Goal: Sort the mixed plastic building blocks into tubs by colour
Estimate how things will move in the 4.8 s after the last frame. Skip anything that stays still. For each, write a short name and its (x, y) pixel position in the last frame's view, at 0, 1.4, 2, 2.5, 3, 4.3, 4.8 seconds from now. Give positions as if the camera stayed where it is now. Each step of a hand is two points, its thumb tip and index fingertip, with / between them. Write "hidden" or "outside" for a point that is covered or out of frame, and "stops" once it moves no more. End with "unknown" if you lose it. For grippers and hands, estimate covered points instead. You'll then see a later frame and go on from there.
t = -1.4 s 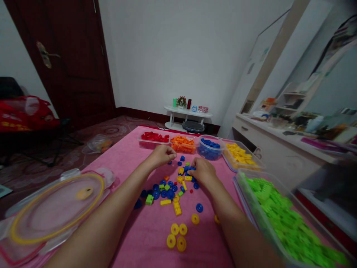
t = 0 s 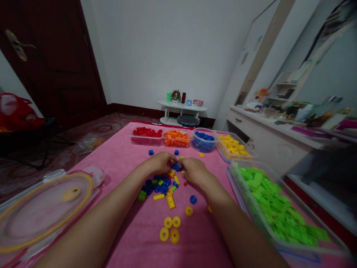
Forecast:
handful of small yellow blocks: hidden hidden (191, 156) (253, 139) hidden hidden hidden
left hand: (168, 170)/(176, 165) (182, 155)/(179, 150) (179, 140)/(180, 142) (178, 148)/(179, 149) (177, 152)/(178, 152) (176, 155)/(176, 151) (163, 145)/(164, 142)

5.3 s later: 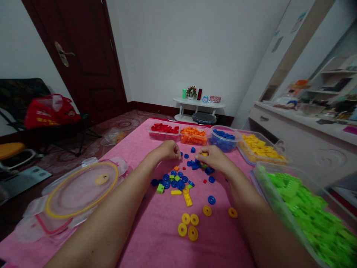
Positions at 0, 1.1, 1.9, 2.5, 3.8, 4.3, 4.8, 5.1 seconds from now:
handful of yellow blocks and wheels: (204, 155) hidden (218, 146) (219, 144) (217, 143) (206, 148) (197, 163) (192, 172)
left hand: (178, 158)/(179, 158) (185, 130)/(184, 128) (200, 162)/(202, 162) (207, 177)/(209, 174) unknown
right hand: (195, 158)/(197, 160) (196, 147)/(197, 150) (208, 145)/(208, 148) (208, 144)/(207, 148) (206, 139)/(205, 145) (192, 149)/(191, 154) (169, 180)/(163, 179) (187, 175)/(189, 176)

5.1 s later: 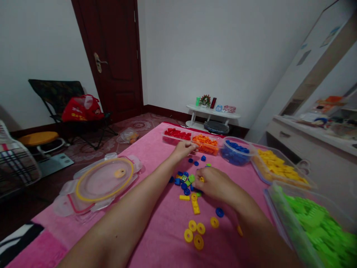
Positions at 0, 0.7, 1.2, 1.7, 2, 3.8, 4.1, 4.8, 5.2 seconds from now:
handful of yellow blocks and wheels: (202, 179) (228, 157) (235, 158) (222, 165) (219, 166) hidden (236, 156) hidden hidden
yellow wheel: (215, 223) (215, 223) (211, 216) hidden hidden hidden hidden hidden hidden
left hand: (197, 146)/(199, 147) (211, 190)/(212, 190) (219, 243)/(217, 229) (220, 170)/(219, 172) (210, 160)/(210, 160) (216, 158)/(218, 162) (213, 152)/(217, 154) (208, 152)/(211, 153) (203, 174)/(205, 175)
right hand: (197, 181)/(198, 183) (225, 147)/(224, 157) (235, 143)/(228, 148) (222, 152)/(218, 157) (221, 157)/(221, 157) (210, 155)/(200, 156) (241, 147)/(230, 150) unknown

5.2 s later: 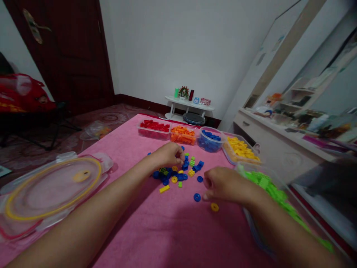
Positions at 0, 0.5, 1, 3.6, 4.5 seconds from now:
left hand: (181, 164)/(183, 165) (176, 187)/(175, 176) (180, 157)/(180, 156) (185, 146)/(187, 147) (154, 173)/(160, 171)
right hand: (208, 196)/(211, 190) (192, 172)/(190, 170) (186, 155)/(187, 153) unknown

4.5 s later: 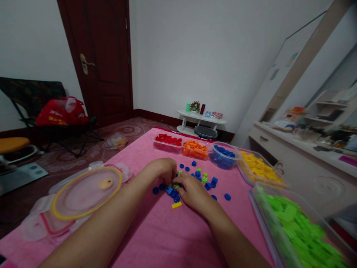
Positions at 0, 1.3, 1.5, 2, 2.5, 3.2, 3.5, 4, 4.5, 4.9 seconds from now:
handful of green blocks: hidden hidden hidden hidden (201, 172) (196, 164) (201, 166) (208, 168) (214, 170) (214, 171)
narrow yellow strip block: (176, 205) (195, 194) (197, 193) (200, 184) (204, 175) (199, 189) stops
yellow wheel: hidden hidden hidden hidden (186, 160) (187, 172) (187, 177) (188, 186) stops
left hand: (168, 187)/(172, 185) (179, 174)/(183, 172) (176, 183)/(180, 183) (180, 196)/(185, 195) (186, 155)/(189, 155) (192, 148)/(203, 158) (196, 149)/(205, 159) (185, 170)/(186, 170) (187, 183)/(191, 181) (185, 183)/(187, 183)

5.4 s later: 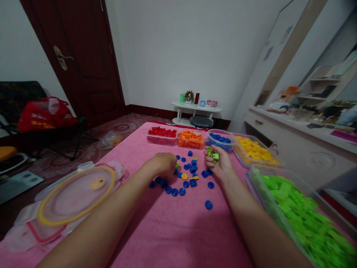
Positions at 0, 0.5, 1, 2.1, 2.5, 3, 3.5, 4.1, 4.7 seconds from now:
handful of green blocks: (213, 154) (200, 160) (227, 154) hidden hidden hidden hidden hidden hidden
yellow wheel: (184, 176) (184, 176) (184, 176) (184, 176) (184, 176) hidden hidden (197, 158) (199, 160)
small green block: hidden hidden (178, 166) (180, 165) (180, 165) (185, 174) (183, 167) (192, 149) (192, 145)
left hand: (174, 180)/(171, 173) (192, 155)/(198, 151) (188, 149)/(190, 148) (178, 167)/(181, 164) (180, 170)/(184, 168) (182, 177)/(188, 176) (182, 171)/(186, 167) (195, 153)/(198, 147) (195, 148)/(197, 142)
right hand: (211, 145)/(208, 148) (207, 144)/(194, 151) (229, 136)/(220, 142) (201, 174)/(191, 172) (204, 173)/(199, 176) (201, 166)/(195, 165) (197, 181)/(192, 179) (198, 151)/(195, 153) (203, 149)/(193, 151)

